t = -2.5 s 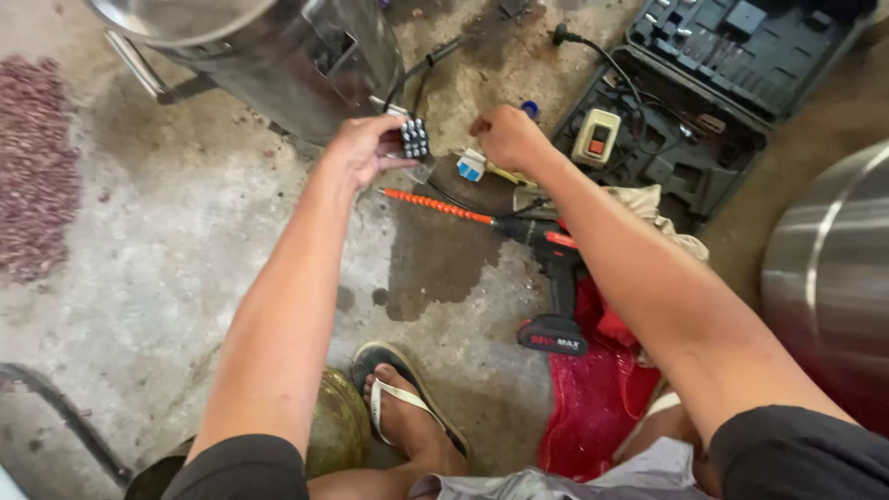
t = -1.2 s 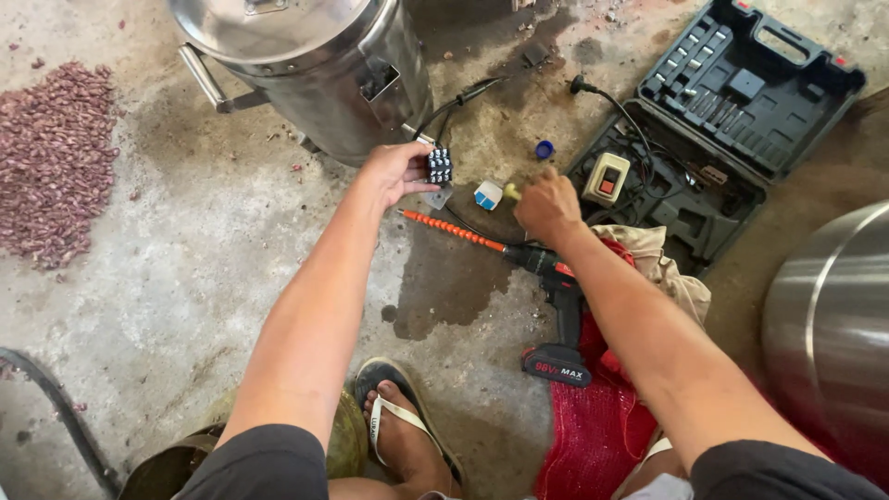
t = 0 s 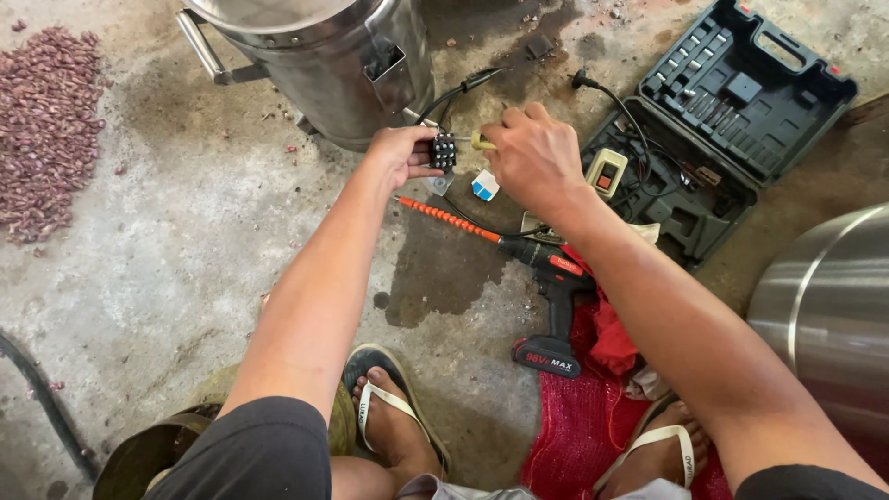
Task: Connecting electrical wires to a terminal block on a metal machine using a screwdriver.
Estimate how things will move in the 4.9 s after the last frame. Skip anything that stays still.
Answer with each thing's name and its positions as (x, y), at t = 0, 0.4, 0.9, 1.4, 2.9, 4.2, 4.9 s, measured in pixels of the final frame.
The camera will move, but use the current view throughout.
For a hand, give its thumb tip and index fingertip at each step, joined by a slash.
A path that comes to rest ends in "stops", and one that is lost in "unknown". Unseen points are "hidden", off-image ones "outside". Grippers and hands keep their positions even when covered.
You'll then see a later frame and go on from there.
yellow-handled screwdriver: (482, 142) (480, 141) (464, 151) hidden hidden (465, 151) (466, 154)
right hand: (490, 157)/(486, 137) (488, 156)/(487, 139) (466, 170)/(479, 142) (470, 143)/(471, 133) (471, 149)/(476, 144) (474, 157)/(482, 155) (462, 164)/(486, 143)

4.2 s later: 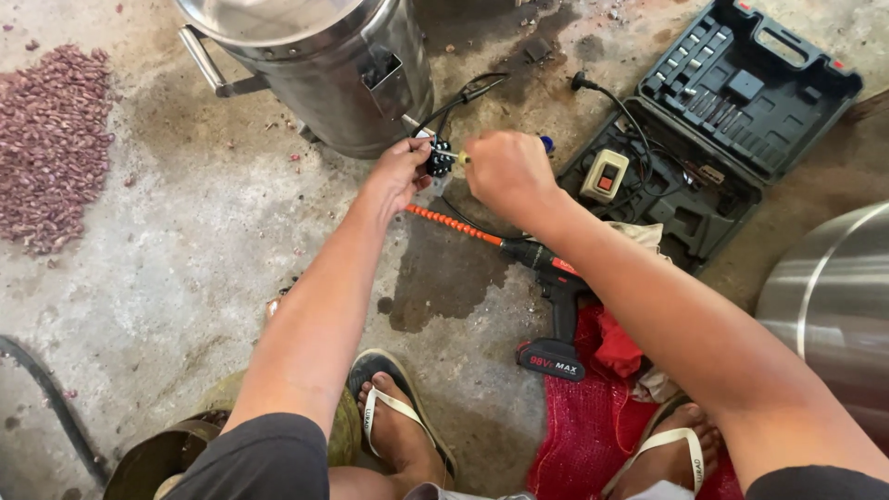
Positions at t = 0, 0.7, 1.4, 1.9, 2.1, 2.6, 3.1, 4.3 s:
right hand: (471, 165)/(479, 163) (459, 172)/(483, 150) (458, 176)/(474, 168) (460, 185)/(478, 157) (471, 181)/(469, 168) (453, 182)/(482, 155) (467, 166)/(480, 170) (463, 182)/(461, 156)

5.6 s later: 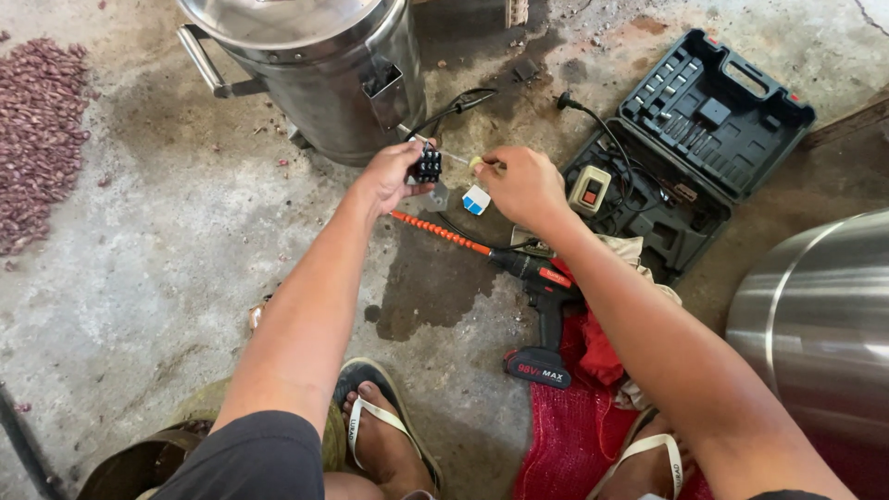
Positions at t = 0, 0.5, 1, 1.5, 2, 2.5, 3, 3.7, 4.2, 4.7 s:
yellow-handled screwdriver: (478, 164) (466, 169) (465, 166) (464, 168) stops
right hand: (479, 167)/(486, 163) (473, 180)/(472, 165) (474, 180)/(468, 162) (475, 195)/(459, 170) (479, 201)/(459, 173) (480, 205)/(461, 177) (475, 192)/(459, 166) (463, 197)/(455, 169) (455, 181)/(463, 167) (469, 188)/(466, 161)

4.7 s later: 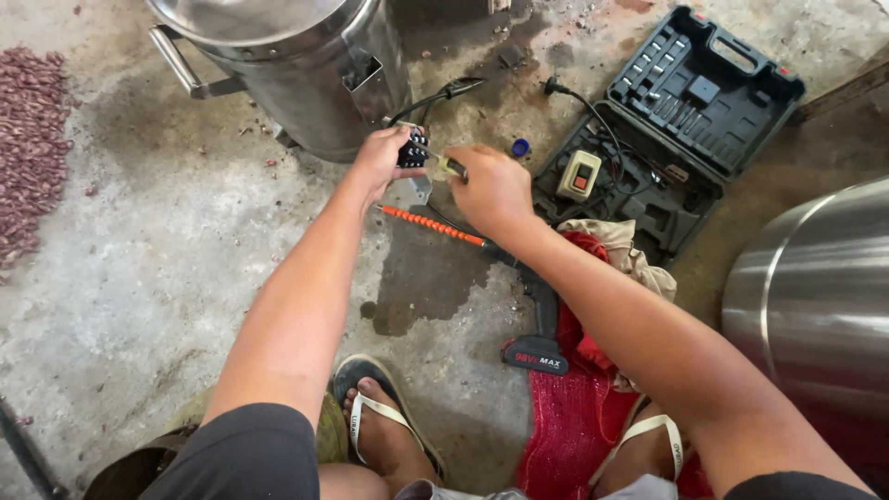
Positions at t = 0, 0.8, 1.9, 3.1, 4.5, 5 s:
yellow-handled screwdriver: (444, 162) (439, 160) (436, 158) (449, 149) hidden (501, 186)
grey metal switch housing: (414, 190) (414, 190) (414, 190) (414, 190) (414, 190) (427, 178)
left hand: (406, 127)/(422, 134) (405, 129)/(421, 134) (400, 126)/(418, 130) (410, 122)/(426, 129) (406, 136)/(407, 129) (377, 120)/(385, 124)
right hand: (453, 179)/(448, 151) (440, 170)/(453, 167) (432, 163)/(443, 164) (459, 164)/(456, 148) (481, 200)/(492, 160) (420, 202)/(441, 164)

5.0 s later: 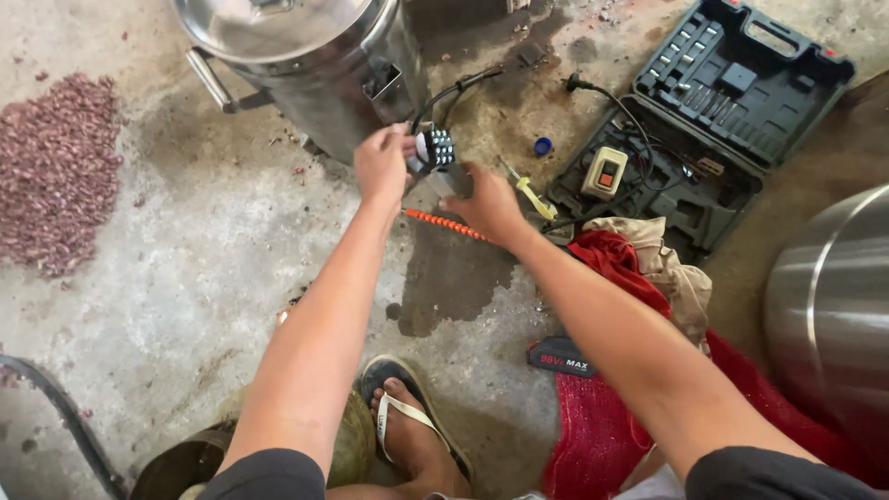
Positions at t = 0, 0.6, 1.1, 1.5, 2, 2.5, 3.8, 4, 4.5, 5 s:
black terminal block: (438, 147) (433, 159) (434, 154) (425, 155) (415, 163) (425, 163) (427, 149) (438, 136) (444, 134) (433, 138)
grey metal switch housing: (447, 183) (436, 195) (429, 188) (431, 186) (420, 179) (415, 177) (423, 161) (419, 153) (421, 142) (402, 136)
black power cable: (458, 85) (461, 95) (461, 95) (461, 98) (461, 104) (455, 109) (442, 49) (446, 37) (452, 32) (442, 30)
left hand: (400, 125)/(409, 127) (412, 158)/(443, 173) (401, 151)/(438, 162) (402, 156)/(439, 163) (394, 157)/(412, 151) (405, 162)/(407, 147) (414, 140)/(414, 133) (408, 130)/(406, 124) (409, 143)/(391, 136) (390, 145)/(374, 144)
right hand: (443, 205)/(464, 166) (432, 140)/(450, 152) (428, 154)/(446, 148) (427, 154)/(435, 154) (417, 143)/(428, 156) (423, 137)/(438, 155) (403, 118)/(421, 105) (450, 117)/(424, 105) (449, 153)/(433, 115) (439, 156)/(431, 123)

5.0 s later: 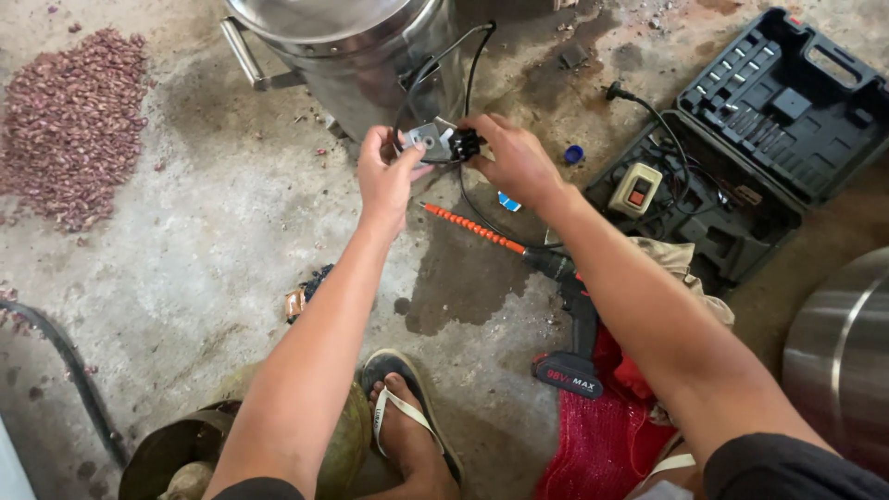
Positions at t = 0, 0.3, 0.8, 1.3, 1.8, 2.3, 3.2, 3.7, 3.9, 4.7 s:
black terminal block: (465, 143) (465, 148) (461, 150) (442, 154) (429, 149) (426, 149) (413, 146) (412, 142) (413, 141) (418, 147)
grey metal switch housing: (432, 143) (433, 145) (428, 153) (420, 153) (411, 147) (408, 149) (399, 148) (403, 157) (403, 155) (404, 148)
black power cable: (488, 26) (490, 28) (489, 30) (493, 35) (505, 41) (504, 45) (488, 42) (470, 47) (475, 47) (496, 43)
left hand: (420, 145)/(403, 143) (416, 150)/(401, 145) (400, 138)/(398, 139) (409, 149)/(384, 127) (421, 156)/(390, 132) (406, 157)/(389, 138) (412, 148)/(376, 130) (401, 144)/(384, 137) (400, 143)/(382, 134) (393, 160)/(382, 132)
right hand: (470, 162)/(465, 126) (464, 169)/(464, 130) (460, 172)/(461, 132) (441, 176)/(447, 135) (452, 165)/(457, 117) (453, 152)/(445, 136) (437, 145)/(439, 132) (434, 136)/(433, 128) (436, 136)/(432, 126) (444, 146)/(444, 134)

